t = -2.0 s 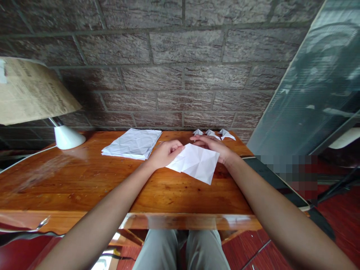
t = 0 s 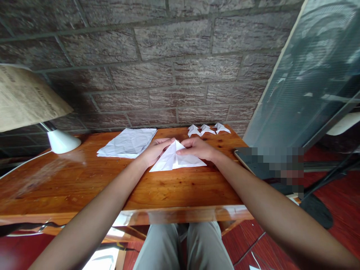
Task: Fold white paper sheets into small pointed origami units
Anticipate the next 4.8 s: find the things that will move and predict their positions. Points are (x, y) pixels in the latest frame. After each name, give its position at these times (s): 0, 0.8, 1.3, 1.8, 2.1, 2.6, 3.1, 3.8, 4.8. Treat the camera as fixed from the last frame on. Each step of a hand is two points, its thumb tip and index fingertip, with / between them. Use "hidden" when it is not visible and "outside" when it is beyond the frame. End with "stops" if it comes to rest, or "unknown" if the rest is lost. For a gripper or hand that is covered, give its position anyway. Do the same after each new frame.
white origami paper sheet: (177, 158) (177, 158) (177, 152) (174, 150) (175, 148) (176, 152) (177, 150) (179, 150) (180, 157)
left hand: (177, 140)/(176, 145) (175, 140)/(173, 146) (177, 141)/(171, 151) (172, 137)/(165, 148) (177, 142)/(175, 148) (179, 151)/(176, 151) (179, 152)/(176, 153) (180, 152)/(177, 154) (181, 143)/(180, 147)
right hand: (177, 155)/(176, 154) (176, 155)/(176, 153) (177, 149)/(176, 146) (177, 155)/(177, 153) (178, 154)/(178, 152) (179, 158)/(178, 153) (180, 159)/(180, 154) (179, 142)/(183, 147) (180, 139)/(181, 142)

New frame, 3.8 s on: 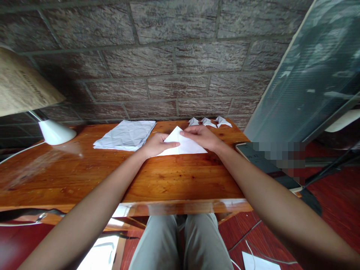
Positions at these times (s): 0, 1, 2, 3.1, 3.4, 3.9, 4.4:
white origami paper sheet: (179, 143) (181, 150) (179, 152) (178, 145) (176, 144) (177, 142) (176, 140)
left hand: (181, 145)/(177, 147) (182, 136)/(181, 139) (182, 136)/(183, 140) (182, 137)/(179, 136) (180, 135)/(177, 134) (181, 136)/(179, 140) (182, 146)/(181, 140)

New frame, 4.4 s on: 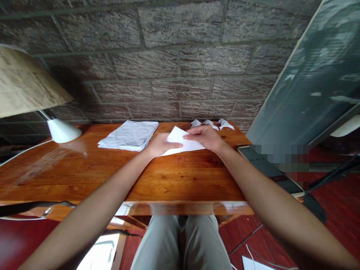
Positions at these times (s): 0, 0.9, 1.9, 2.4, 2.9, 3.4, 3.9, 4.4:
white origami paper sheet: (179, 141) (175, 134) stops
left hand: (185, 147)/(183, 141) (180, 135)/(179, 129) (181, 138)/(179, 132) (181, 139)/(179, 132) (181, 138)/(180, 132) (180, 136)/(180, 131) (181, 136)/(178, 131) (179, 132)/(176, 130)
right hand: (183, 138)/(183, 135) (186, 130)/(188, 130) (191, 124)/(191, 128) (188, 126)/(188, 130) (187, 126)/(188, 126) (179, 141)/(184, 142) stops

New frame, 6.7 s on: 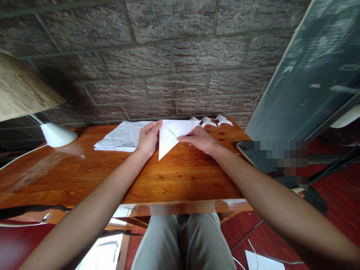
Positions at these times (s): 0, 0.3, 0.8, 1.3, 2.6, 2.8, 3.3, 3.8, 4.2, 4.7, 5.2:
white origami paper sheet: (172, 133) (172, 132) (172, 134) (175, 126) (177, 134) (177, 135) (177, 140) (182, 152) (182, 152) (180, 150) (172, 138)
left hand: (165, 121)/(164, 124) (166, 123)/(163, 121) (159, 116)/(160, 123) (175, 131)/(174, 130) (180, 138)/(178, 134) (181, 139)/(179, 134) (178, 134)/(178, 136) (185, 141)/(183, 151) (185, 141)/(182, 151) (182, 137)/(179, 145) (173, 130)/(171, 132)
right hand: (176, 139)/(188, 141) (177, 138)/(187, 140) (177, 140)/(185, 141) (177, 134)/(184, 135) (183, 133)/(184, 128) (184, 134)/(185, 128) (183, 133)/(182, 133) (181, 133)/(181, 135) (181, 133)/(183, 138) (178, 133)/(180, 139) (185, 128)/(188, 129)

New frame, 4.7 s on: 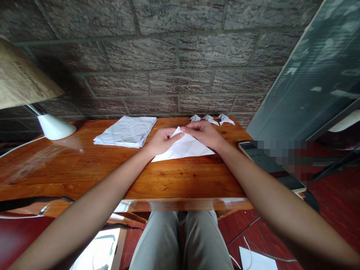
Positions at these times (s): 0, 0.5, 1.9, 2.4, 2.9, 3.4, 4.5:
white origami paper sheet: (182, 146) (174, 134) (175, 132) (173, 131) (174, 134) stops
left hand: (185, 133)/(181, 141) (176, 126)/(173, 128) (174, 121)/(171, 122) (179, 130)/(176, 129) (181, 131)/(178, 130) (182, 133)/(179, 131) (181, 130)/(178, 131)
right hand: (181, 129)/(183, 135) (188, 124)/(190, 126) (179, 133)/(178, 134) (180, 132)/(178, 132) (180, 134)/(180, 131) (182, 129)/(182, 130) (184, 131)/(183, 133)

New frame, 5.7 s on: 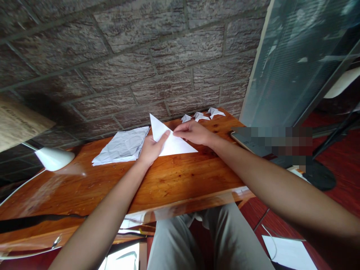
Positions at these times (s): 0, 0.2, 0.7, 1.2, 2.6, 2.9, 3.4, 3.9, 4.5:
white origami paper sheet: (168, 140) (168, 145) (166, 143) (171, 137) (171, 141) (171, 139) (170, 138) (172, 128) (167, 131)
left hand: (169, 133)/(169, 137) (165, 129)/(166, 134) (161, 127)/(160, 137) (168, 134)/(169, 140) (171, 137)/(171, 134) (174, 140)/(172, 135) (174, 139)/(171, 132) (170, 136)/(168, 130) (156, 125)/(156, 129)
right hand: (174, 136)/(174, 139) (175, 138)/(174, 141) (173, 137)/(172, 140) (174, 132)/(175, 136) (171, 133)/(176, 140) (173, 123)/(177, 136) (172, 132)/(176, 136) (175, 123)/(178, 126) (170, 133)/(176, 136)

